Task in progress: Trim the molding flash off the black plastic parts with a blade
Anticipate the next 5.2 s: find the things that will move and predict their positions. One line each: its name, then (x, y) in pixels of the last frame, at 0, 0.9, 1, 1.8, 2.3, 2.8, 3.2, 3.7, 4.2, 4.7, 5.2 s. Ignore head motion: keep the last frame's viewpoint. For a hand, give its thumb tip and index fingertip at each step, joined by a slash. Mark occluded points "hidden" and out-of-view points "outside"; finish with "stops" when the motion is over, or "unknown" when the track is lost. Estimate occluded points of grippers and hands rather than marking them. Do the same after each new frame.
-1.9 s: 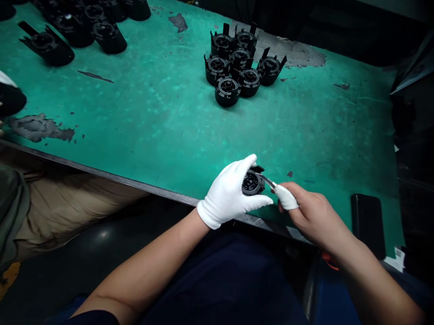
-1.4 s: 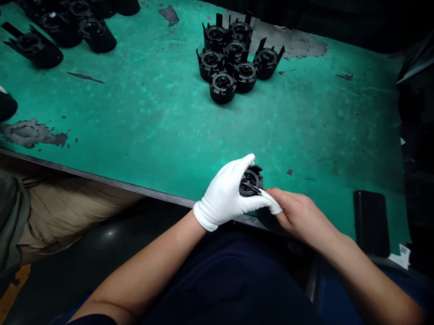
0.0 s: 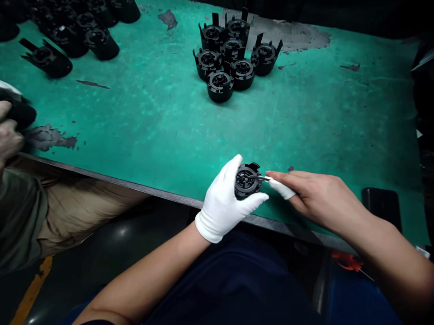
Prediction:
metal trimming blade: (267, 179) (269, 188) (269, 185) (262, 162) (266, 181) (265, 188) (258, 188) (265, 177) (264, 179) (264, 187) (257, 182)
left hand: (268, 199)/(240, 157) (267, 199)/(244, 160) (267, 200)/(244, 160) (253, 224)/(231, 180) (260, 202)/(240, 156) (262, 202)/(241, 159) (260, 203)/(235, 167) (250, 216)/(231, 174) (259, 201)/(240, 160) (260, 200)/(241, 161) (260, 201)/(239, 168)
right hand: (289, 187)/(268, 174) (290, 200)/(269, 189) (287, 199)/(269, 187) (278, 180)/(261, 165) (286, 194)/(270, 180) (282, 204)/(266, 190) (265, 208)/(252, 189) (282, 190)/(263, 176) (282, 191)/(266, 179) (279, 203)/(264, 191) (272, 191)/(262, 181)

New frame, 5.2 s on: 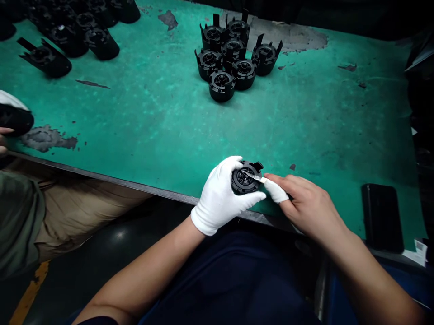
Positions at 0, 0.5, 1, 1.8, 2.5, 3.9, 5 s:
metal trimming blade: (260, 179) (262, 179) (268, 188) (264, 185) (267, 187) (269, 196) (265, 194)
left hand: (264, 197)/(244, 166) (264, 195)/(245, 166) (267, 194)/(245, 167) (270, 191)/(247, 169) (248, 194)/(254, 159) (270, 206)/(250, 165) (269, 204)/(253, 165)
right hand: (276, 188)/(265, 178) (278, 186)/(268, 177) (283, 196)/(272, 186) (287, 200)/(275, 186) (285, 192)/(273, 186) (290, 210)/(270, 196) (288, 207)/(263, 196)

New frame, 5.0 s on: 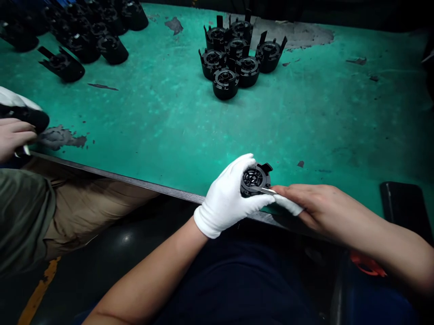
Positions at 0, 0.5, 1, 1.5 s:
black round plastic part: (255, 181) (260, 181) (241, 183) (246, 188)
metal trimming blade: (271, 191) (270, 198) (288, 185) (268, 189)
left hand: (276, 201)/(257, 160) (271, 202)/(266, 156) (236, 180)/(245, 158) (263, 207)/(241, 160)
right hand: (297, 205)/(269, 193) (287, 207)/(265, 202) (315, 197)/(290, 188) (288, 192)/(270, 186)

